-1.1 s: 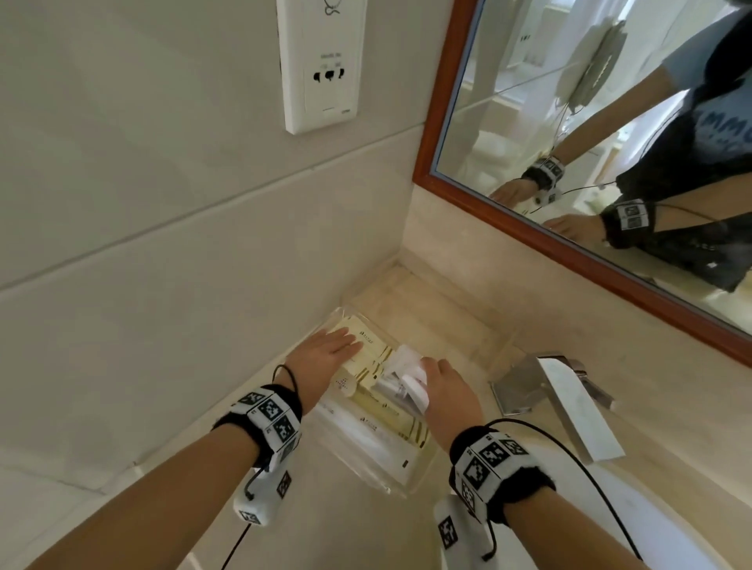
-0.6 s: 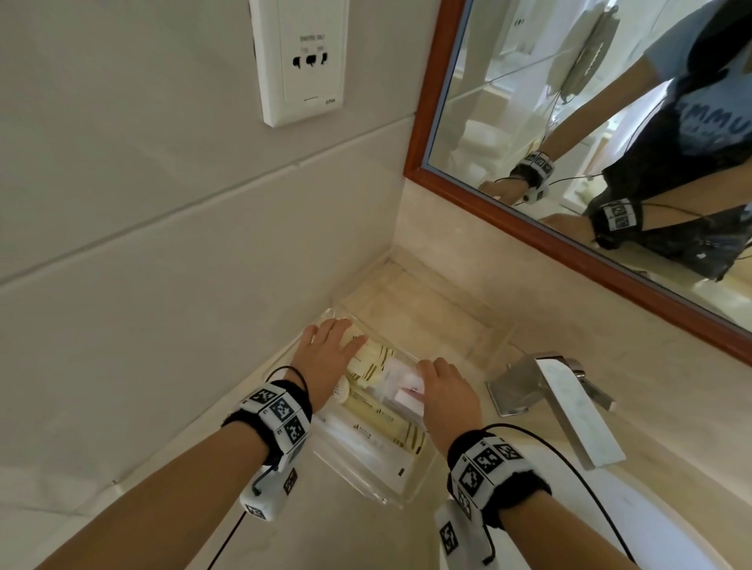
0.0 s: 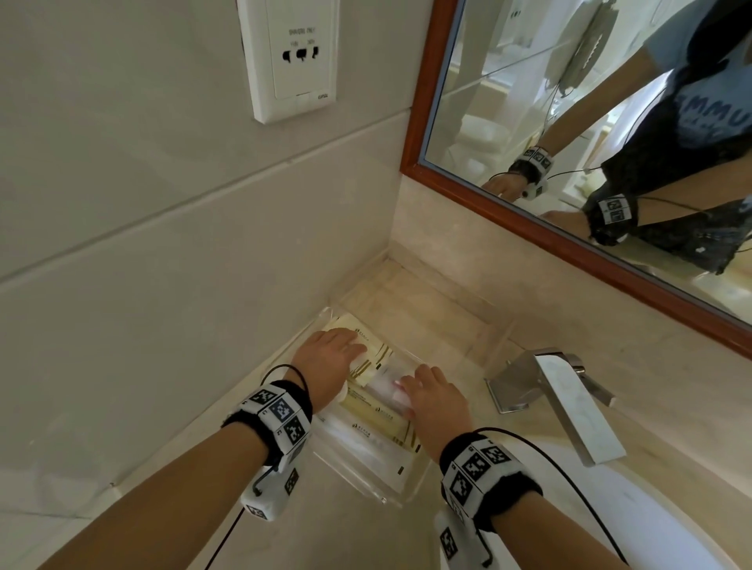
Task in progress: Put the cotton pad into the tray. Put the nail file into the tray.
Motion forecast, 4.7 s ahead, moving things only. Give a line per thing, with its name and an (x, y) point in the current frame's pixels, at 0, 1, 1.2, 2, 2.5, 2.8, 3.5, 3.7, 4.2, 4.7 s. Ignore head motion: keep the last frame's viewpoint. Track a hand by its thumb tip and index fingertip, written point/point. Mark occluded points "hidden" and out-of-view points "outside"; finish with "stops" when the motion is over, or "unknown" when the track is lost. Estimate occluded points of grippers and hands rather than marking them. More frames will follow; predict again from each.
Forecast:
small bottle with black cap: hidden hidden outside outside outside outside outside outside outside (484, 468)
small bottle with black cap: hidden hidden hidden hidden outside outside outside outside outside (559, 514)
left hand: (327, 392)/(355, 368) (464, 423)/(499, 404) (576, 476)/(620, 464) outside outside outside outside outside outside (496, 512)/(505, 453)
right hand: (410, 403)/(397, 374) (587, 439)/(577, 411) (716, 518)/(711, 484) outside outside outside outside outside outside (547, 521)/(547, 462)

